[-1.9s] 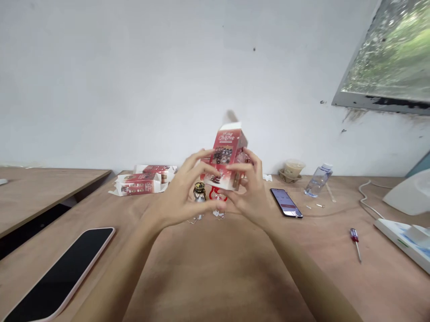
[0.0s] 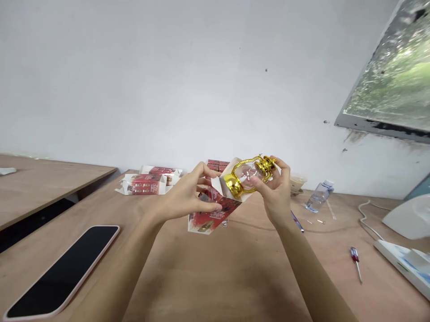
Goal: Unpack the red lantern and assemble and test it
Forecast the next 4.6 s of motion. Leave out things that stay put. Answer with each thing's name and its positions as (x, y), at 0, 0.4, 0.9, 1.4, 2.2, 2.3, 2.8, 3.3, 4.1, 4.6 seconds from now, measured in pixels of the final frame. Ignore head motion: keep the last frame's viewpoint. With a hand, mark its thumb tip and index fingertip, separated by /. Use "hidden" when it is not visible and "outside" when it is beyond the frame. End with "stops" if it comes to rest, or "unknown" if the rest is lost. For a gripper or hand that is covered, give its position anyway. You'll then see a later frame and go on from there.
red Christmas carton: (215, 206) (223, 203) (234, 197) (237, 215) (229, 211) (230, 209) (257, 197) (235, 180) stops
shiny gold mini lantern: (249, 175) (240, 183) (235, 178) (244, 213) hidden hidden hidden hidden hidden hidden
red mini lantern: (223, 203) (223, 203) (223, 203) (223, 203) (223, 203) (223, 203) (223, 203) (223, 203) (237, 193) (225, 221)
left hand: (221, 206)/(213, 183) (228, 204)/(217, 182) (226, 190)/(222, 164) (232, 220)/(241, 203) (227, 197)/(220, 176) (227, 196)/(221, 175) (214, 215)/(215, 207) (197, 219)/(203, 204) (210, 211)/(220, 188) (227, 227)/(225, 209)
right hand: (250, 180)/(271, 158) (236, 190)/(242, 178) (260, 179)/(254, 171) (254, 175)/(249, 177) (242, 184)/(230, 177) (239, 192)/(229, 180) (256, 194)/(254, 174) (240, 179)/(240, 168) (241, 185)/(240, 182) (233, 194)/(222, 203)

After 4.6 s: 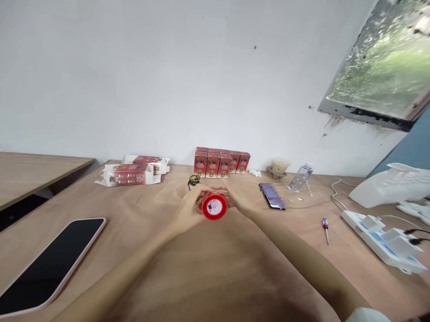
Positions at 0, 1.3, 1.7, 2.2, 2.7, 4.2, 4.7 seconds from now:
red mini lantern: (214, 205) (200, 218) (200, 218) (200, 216) (200, 219) (202, 219) (196, 215)
left hand: (216, 211)/(214, 194) (204, 227)/(201, 213) (204, 227)/(201, 213) (202, 224)/(199, 213) (202, 226)/(201, 211) (203, 227)/(203, 210) (200, 223)/(197, 209)
right hand: (221, 180)/(211, 189) (212, 207)/(211, 207) (213, 207)/(211, 207) (216, 206)/(216, 207) (209, 219)/(206, 220) (217, 209)/(213, 211) (213, 209)/(206, 206)

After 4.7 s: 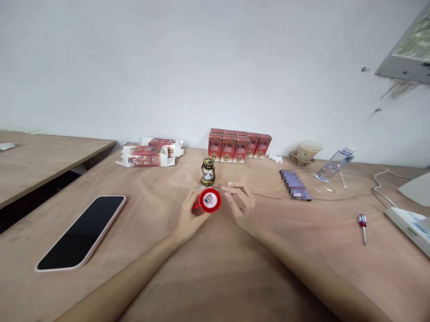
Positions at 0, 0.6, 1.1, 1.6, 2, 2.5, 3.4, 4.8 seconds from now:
red mini lantern: (208, 200) (194, 192) (204, 198) (204, 200) (203, 198) (201, 195) (206, 196) (208, 198)
left hand: (213, 208)/(210, 193) (203, 198)/(195, 186) (209, 204)/(205, 191) (209, 207)/(209, 193) (207, 206)/(206, 194) (207, 203)/(196, 189) (209, 205)/(202, 194) (208, 207)/(203, 194)
right hand: (227, 194)/(219, 191) (205, 194)/(205, 197) (207, 189)/(206, 193) (210, 196)/(206, 197) (209, 200)/(204, 199) (243, 185)/(242, 176) (239, 186)/(230, 184) (231, 186)/(225, 177)

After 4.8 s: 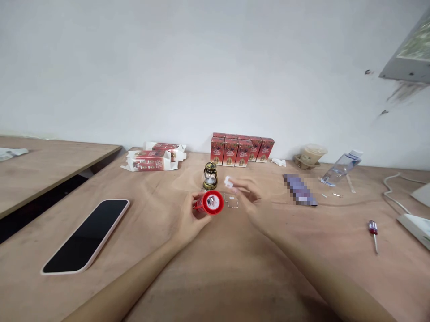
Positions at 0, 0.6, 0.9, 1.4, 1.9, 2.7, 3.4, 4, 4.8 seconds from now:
red mini lantern: (210, 202) (210, 205) (210, 206) (206, 204) (211, 209) (212, 203) (217, 217) (218, 214) (222, 215)
small white battery cover: (228, 182) (214, 206) (215, 207) (210, 202) (219, 204) (216, 202) (219, 217) (222, 217) (225, 215)
thin wire lantern handle: (232, 202) (232, 202) (232, 202) (232, 202) (232, 202) (232, 202) (221, 198) (231, 202) (230, 197)
left hand: (211, 212)/(206, 198) (212, 214)/(207, 199) (212, 215)/(209, 199) (212, 213)/(207, 202) (215, 216)/(208, 211) (211, 213)/(208, 196) (217, 226)/(216, 215) (214, 221)/(219, 217) (216, 222)/(220, 221)
right hand: (233, 190)/(227, 181) (222, 210)/(215, 211) (223, 212)/(213, 211) (216, 219)/(208, 205) (225, 216)/(222, 200) (233, 202)/(231, 204) (230, 201)/(229, 203) (232, 202)/(229, 201) (232, 201)/(234, 203)

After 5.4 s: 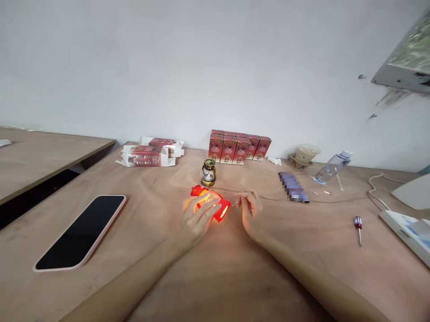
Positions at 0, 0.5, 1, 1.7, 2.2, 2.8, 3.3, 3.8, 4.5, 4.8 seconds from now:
red mini lantern: (212, 203) (216, 206) (217, 208) (220, 208) (223, 211) (226, 215) stops
left hand: (210, 212)/(221, 205) (211, 211)/(226, 204) (209, 213)/(229, 204) (214, 213)/(225, 200) (215, 216)/(225, 201) (219, 220)/(228, 205) stops
right hand: (243, 198)/(234, 198) (229, 217)/(230, 199) (229, 215)/(227, 203) (235, 212)/(231, 216) stops

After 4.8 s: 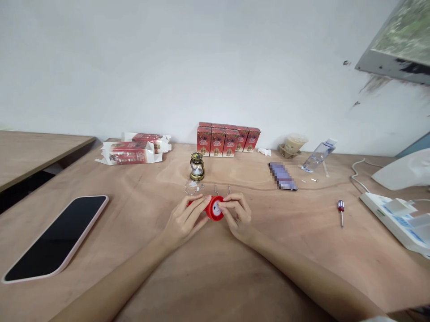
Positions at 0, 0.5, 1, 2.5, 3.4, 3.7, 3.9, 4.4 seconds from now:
red mini lantern: (214, 208) (214, 208) (214, 208) (185, 189) (200, 198) stops
small white battery cover: (218, 208) (218, 208) (218, 208) (171, 189) hidden hidden hidden hidden
left hand: (208, 215)/(213, 198) (208, 215)/(214, 198) (208, 216)/(213, 199) (184, 191)/(172, 175) (193, 195)/(193, 192) (195, 196)/(196, 192) stops
right hand: (224, 206)/(219, 207) (224, 208)/(220, 209) (224, 209)/(220, 211) (224, 200)/(216, 193) (226, 188)/(225, 193) stops

